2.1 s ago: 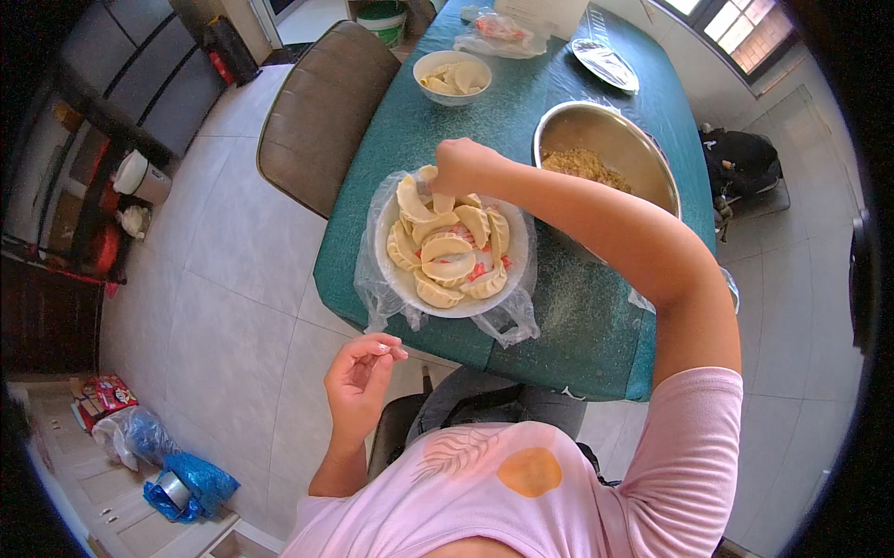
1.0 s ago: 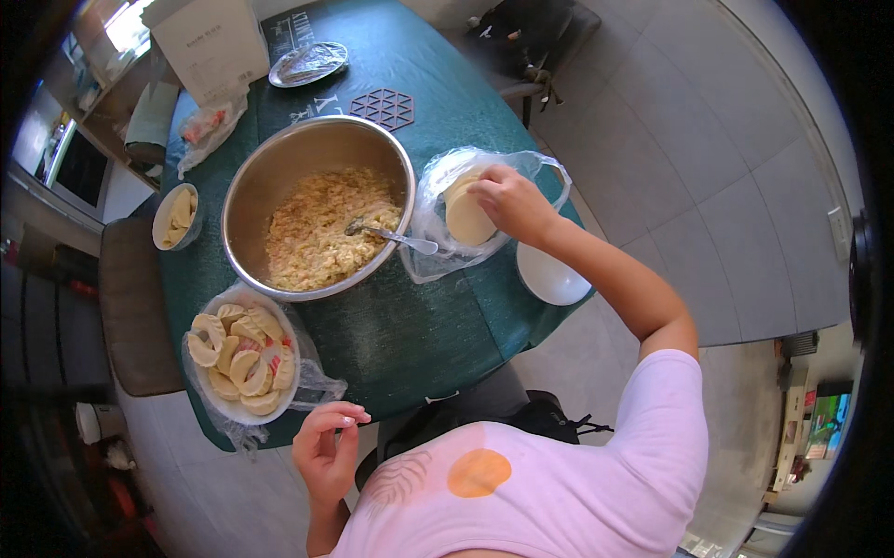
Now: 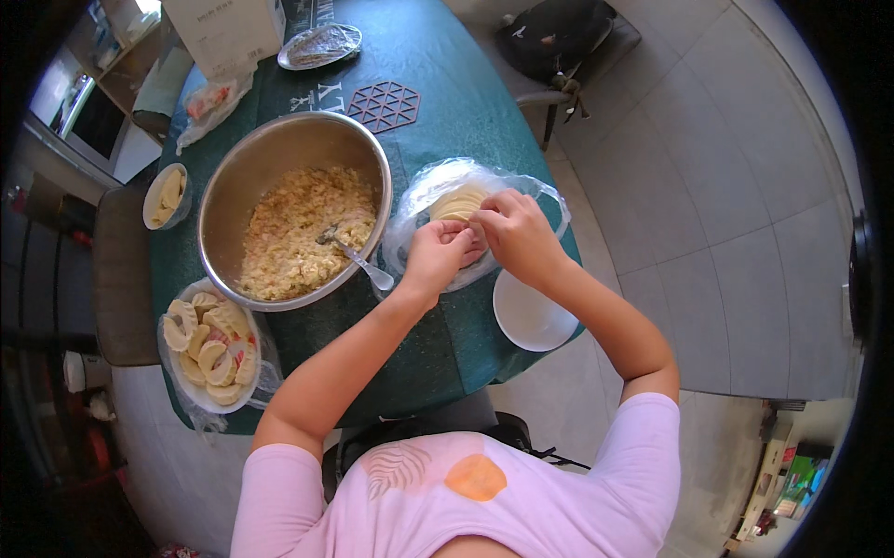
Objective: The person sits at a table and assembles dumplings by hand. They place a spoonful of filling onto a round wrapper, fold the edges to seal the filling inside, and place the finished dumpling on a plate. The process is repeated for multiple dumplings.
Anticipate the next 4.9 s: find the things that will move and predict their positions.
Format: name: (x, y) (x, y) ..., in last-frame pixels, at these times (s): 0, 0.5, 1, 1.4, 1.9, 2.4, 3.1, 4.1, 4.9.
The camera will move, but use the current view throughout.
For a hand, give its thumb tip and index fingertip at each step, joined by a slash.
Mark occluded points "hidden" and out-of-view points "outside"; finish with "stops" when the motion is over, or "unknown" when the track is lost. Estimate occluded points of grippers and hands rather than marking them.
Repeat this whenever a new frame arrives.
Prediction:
round dumpling wrapper: (462, 225) (456, 248) (401, 322) (394, 350) (340, 360) (334, 365) (314, 392) (311, 370) (313, 370)
metal spoon: (355, 257) (355, 257) (355, 257) (355, 257) (355, 257) (355, 257) (332, 238) (301, 199) (315, 173)
left hand: (468, 226)/(476, 227) (444, 243)/(451, 245) (373, 328)/(380, 326) (353, 359)/(364, 353) (293, 334)/(366, 336) (311, 356)/(335, 334) (329, 391)/(323, 376) (295, 359)/(327, 336) (302, 360)/(327, 337)
right hand: (484, 226)/(478, 220) (476, 219)/(470, 216) (474, 268)/(461, 268) (423, 321)/(410, 312) (393, 390)/(362, 374) (428, 313)/(415, 290) (362, 253)/(346, 242) (323, 216)/(306, 200) (338, 173)/(326, 167)

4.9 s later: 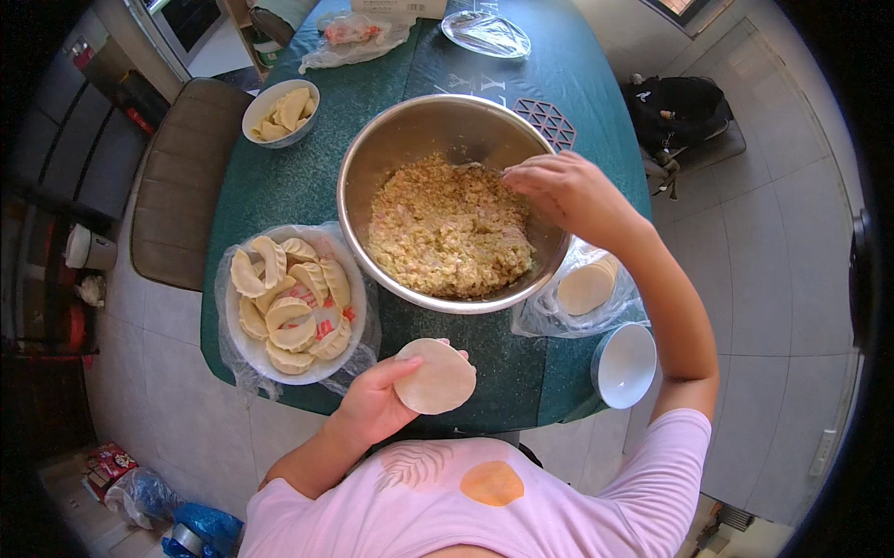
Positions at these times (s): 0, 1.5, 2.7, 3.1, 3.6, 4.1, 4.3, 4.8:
metal spoon: (497, 174) (493, 170) (456, 165) (457, 167) (450, 163) (400, 181) (412, 202) (405, 228)
right hand: (526, 188)/(513, 175) (526, 182)/(512, 170) (492, 177)/(475, 167) (491, 175)/(473, 164) (482, 179)/(464, 167) (436, 204)/(413, 191) (449, 225)/(428, 214) (455, 262)/(426, 246)

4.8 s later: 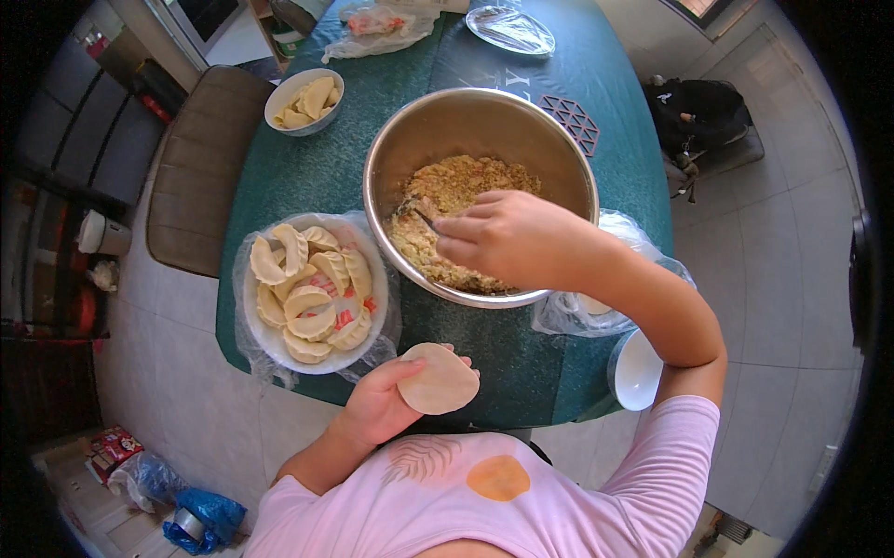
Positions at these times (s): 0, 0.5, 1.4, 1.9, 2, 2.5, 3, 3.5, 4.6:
round dumpling wrapper: (438, 378) (437, 378) (438, 380) (443, 382) (440, 380) (448, 380) (442, 378) (426, 347) (467, 261)
metal spoon: (427, 220) (435, 207) (461, 182) (488, 192) (487, 202) (488, 196) (478, 212) (500, 199) (546, 293)
spoonful of dumpling filling: hidden hidden hidden hidden hidden hidden (440, 223) (444, 223) (473, 262)
right hand: (477, 256)/(449, 239) (472, 234)/(455, 217) (503, 205)/(477, 191) (526, 212)/(504, 197) (524, 227)/(500, 210) (529, 225)/(511, 206) (523, 215)/(509, 211) (557, 158)/(540, 172) (608, 371)/(604, 359)

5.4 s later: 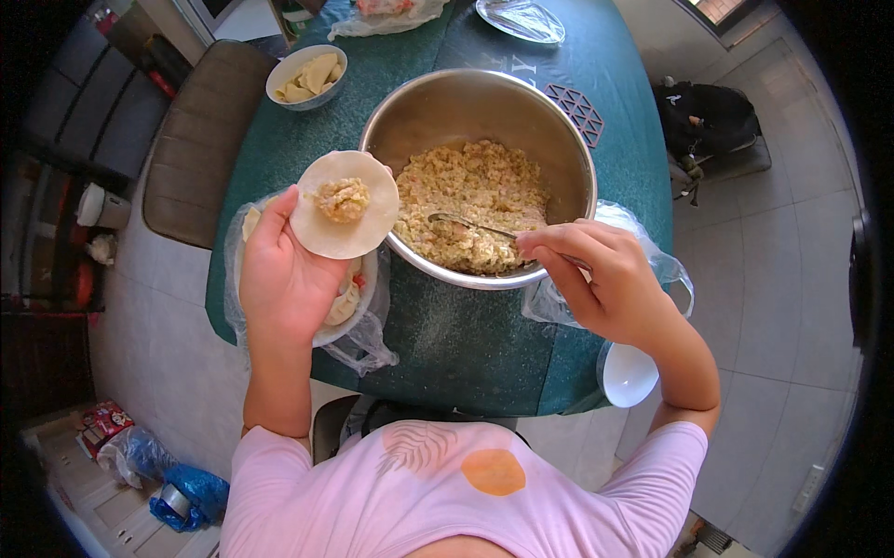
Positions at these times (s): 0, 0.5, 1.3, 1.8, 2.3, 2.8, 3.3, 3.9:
round dumpling wrapper: (344, 205) (357, 204) (471, 229) (462, 221) (470, 226) (480, 242) (478, 236) (495, 251)
metal spoon: (500, 232) (536, 188) (534, 256) (562, 276) (543, 272) (545, 268) (576, 270) (555, 254)
spoonful of dumpling filling: (342, 199) (356, 200) (474, 230) (467, 218) (474, 217) (484, 233) (480, 231) (500, 248)
left hand: (290, 193)/(331, 168) (306, 192)/(351, 164) (425, 189)/(479, 180) (416, 184)/(467, 174) (422, 202)/(476, 181) (442, 281)/(492, 209) (435, 267)/(488, 200) (450, 285)/(506, 222)
right hand: (543, 251)/(535, 242) (608, 167)/(588, 172) (593, 334)/(591, 308) (621, 361)/(622, 335) (606, 353)/(606, 331) (608, 354)/(611, 331) (627, 360)/(631, 337) (619, 341)/(618, 313)

